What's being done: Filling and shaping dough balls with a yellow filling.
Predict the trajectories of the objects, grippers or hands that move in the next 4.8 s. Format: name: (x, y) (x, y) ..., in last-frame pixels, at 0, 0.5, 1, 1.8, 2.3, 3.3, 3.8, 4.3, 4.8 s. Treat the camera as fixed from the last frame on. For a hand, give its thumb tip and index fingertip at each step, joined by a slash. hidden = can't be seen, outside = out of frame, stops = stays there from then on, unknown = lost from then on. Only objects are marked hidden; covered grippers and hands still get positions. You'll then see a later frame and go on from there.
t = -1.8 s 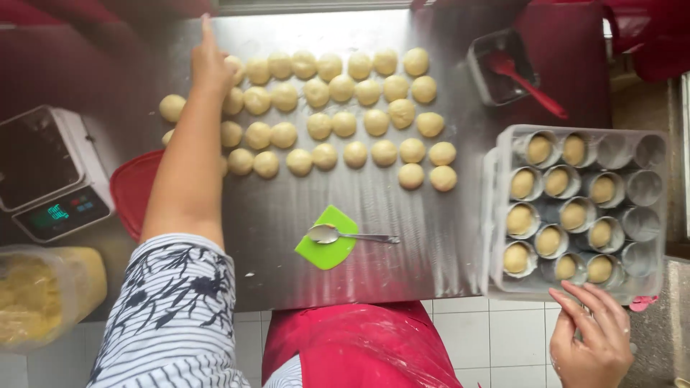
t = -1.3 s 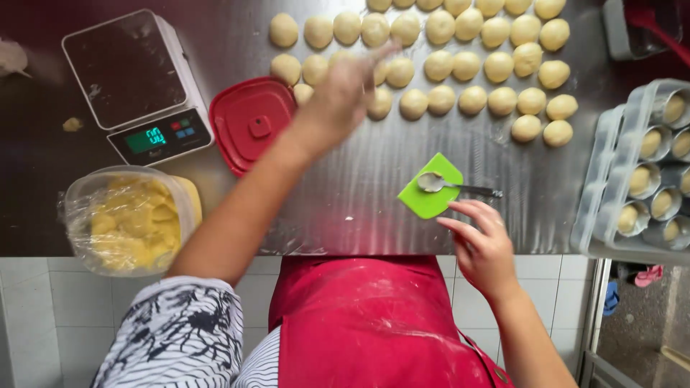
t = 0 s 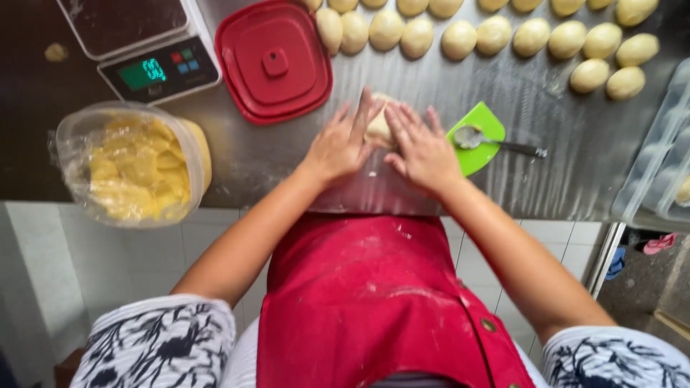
dough ball: (381, 121) (381, 117) (380, 132) (384, 130) (389, 130) (323, 181) stops
metal spoon: (496, 142) (496, 142) (496, 142) (496, 142) (496, 142) (247, 208) (24, 266) (69, 252) (171, 210)
left hand: (383, 146)/(369, 89) (383, 183)/(371, 133) (375, 201)/(370, 151) (382, 168)/(369, 119) (384, 201)/(385, 154) (195, 261)/(96, 275) (160, 259)/(35, 289) (157, 258)/(38, 285) (227, 273)/(156, 248)
right hand: (385, 156)/(391, 105) (381, 182)/(394, 132) (388, 192)/(388, 152) (394, 161)/(398, 115) (392, 193)/(395, 155) (333, 175)/(323, 179) (90, 215)/(79, 214) (114, 203)/(116, 206) (236, 177)/(235, 181)

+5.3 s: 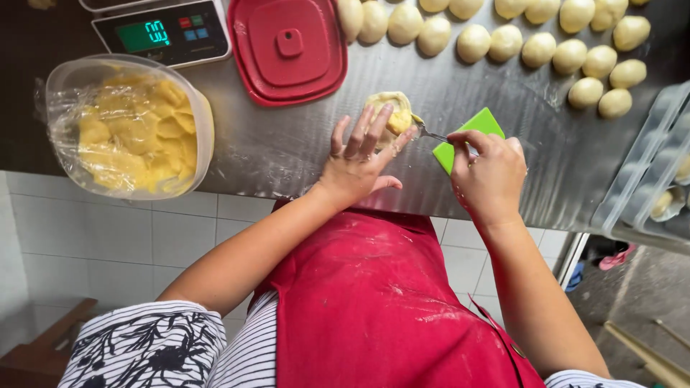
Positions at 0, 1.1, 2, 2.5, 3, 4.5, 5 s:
dough ball: (389, 119) (400, 124) (400, 124) (400, 123) (412, 124) (451, 144) (427, 143)
metal spoon: (433, 135) (492, 132) (526, 157) (582, 171) stops
left hand: (400, 187)/(413, 132) (396, 182)/(392, 121) (373, 135)/(381, 94) (380, 124)/(374, 70) (400, 135)/(386, 81) (437, 153)/(469, 134) (426, 149)/(452, 135)
right hand: (457, 142)/(451, 142) (491, 142)/(483, 139) (518, 173)/(519, 169) (415, 132)/(427, 127) (416, 138)/(423, 127) (422, 147)/(449, 126) (429, 147)/(460, 124)

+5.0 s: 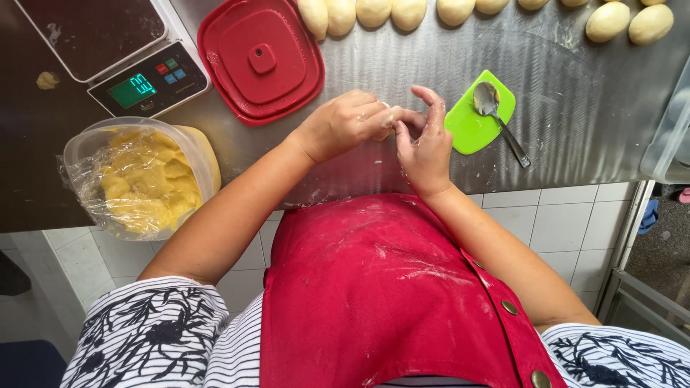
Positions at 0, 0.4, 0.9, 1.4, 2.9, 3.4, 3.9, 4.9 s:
dough ball: (387, 119) (384, 123) (382, 118) (380, 120) (385, 118) (387, 123) (402, 148) (401, 155)
left hand: (388, 125)/(403, 105) (384, 122)/(402, 66) (382, 128)/(398, 79) (386, 130)/(383, 95) (374, 115)/(366, 68) (365, 121)/(369, 96) (378, 157)/(376, 91) (375, 150)/(384, 101)
right hand: (396, 121)/(418, 89) (401, 131)/(424, 93) (390, 132)/(392, 126) (390, 130)/(393, 120) (399, 124)/(397, 117) (383, 145)/(385, 130) (405, 167)/(420, 133) (415, 171)/(411, 162)

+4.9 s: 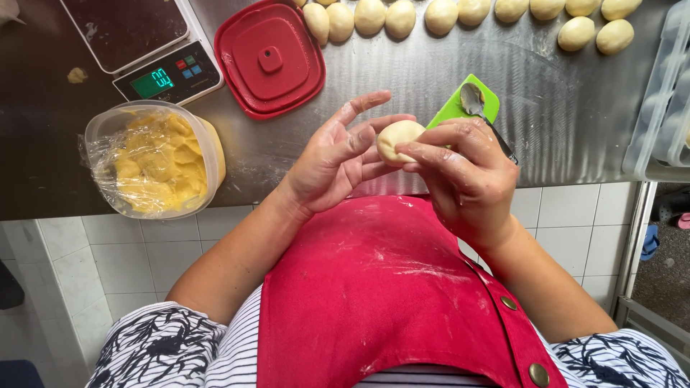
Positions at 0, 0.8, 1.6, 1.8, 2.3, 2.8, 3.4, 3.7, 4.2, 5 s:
dough ball: (400, 142) (415, 135) (513, 141) (540, 139) (608, 119) (657, 94) (655, 109) (672, 102) (642, 97) outside
left hand: (375, 137)/(386, 96) (397, 143)/(396, 87) (501, 128)/(501, 90) (544, 123)/(535, 89) (608, 93)/(588, 78) (660, 74)/(645, 49) (672, 87)/(660, 56) (680, 80)/(671, 55) (672, 69)/(657, 45) outside
right hand: (413, 157)/(409, 146) (440, 146)/(446, 129) (541, 155)/(578, 121) (578, 146)/(600, 132) (656, 124)/outside outside outside outside outside outside

